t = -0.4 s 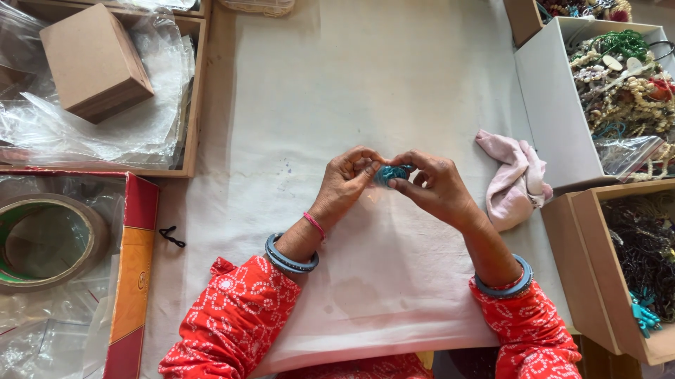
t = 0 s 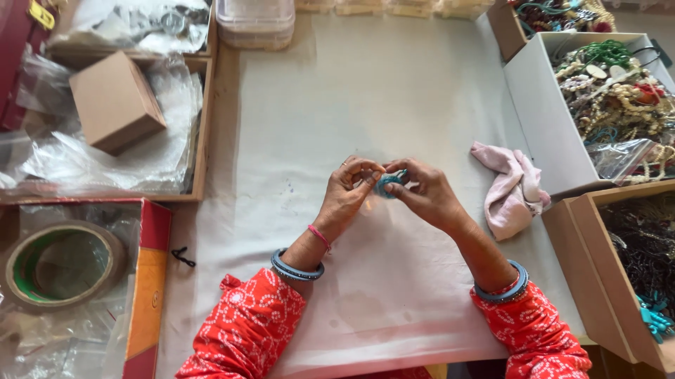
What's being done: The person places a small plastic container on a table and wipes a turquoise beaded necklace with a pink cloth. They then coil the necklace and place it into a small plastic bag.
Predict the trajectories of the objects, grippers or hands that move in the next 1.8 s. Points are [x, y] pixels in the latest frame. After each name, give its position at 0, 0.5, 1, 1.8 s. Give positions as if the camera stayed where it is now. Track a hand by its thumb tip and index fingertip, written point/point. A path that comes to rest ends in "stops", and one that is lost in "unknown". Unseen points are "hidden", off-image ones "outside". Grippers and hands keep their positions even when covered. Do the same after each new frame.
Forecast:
turquoise beaded necklace: [389, 184] [396, 172] stops
small clear plastic bag: [380, 181] [381, 165] [380, 170] [370, 166]
right hand: [388, 183]/[387, 171] [398, 172]/[399, 167] [388, 177]/[391, 170] [387, 178]/[387, 168]

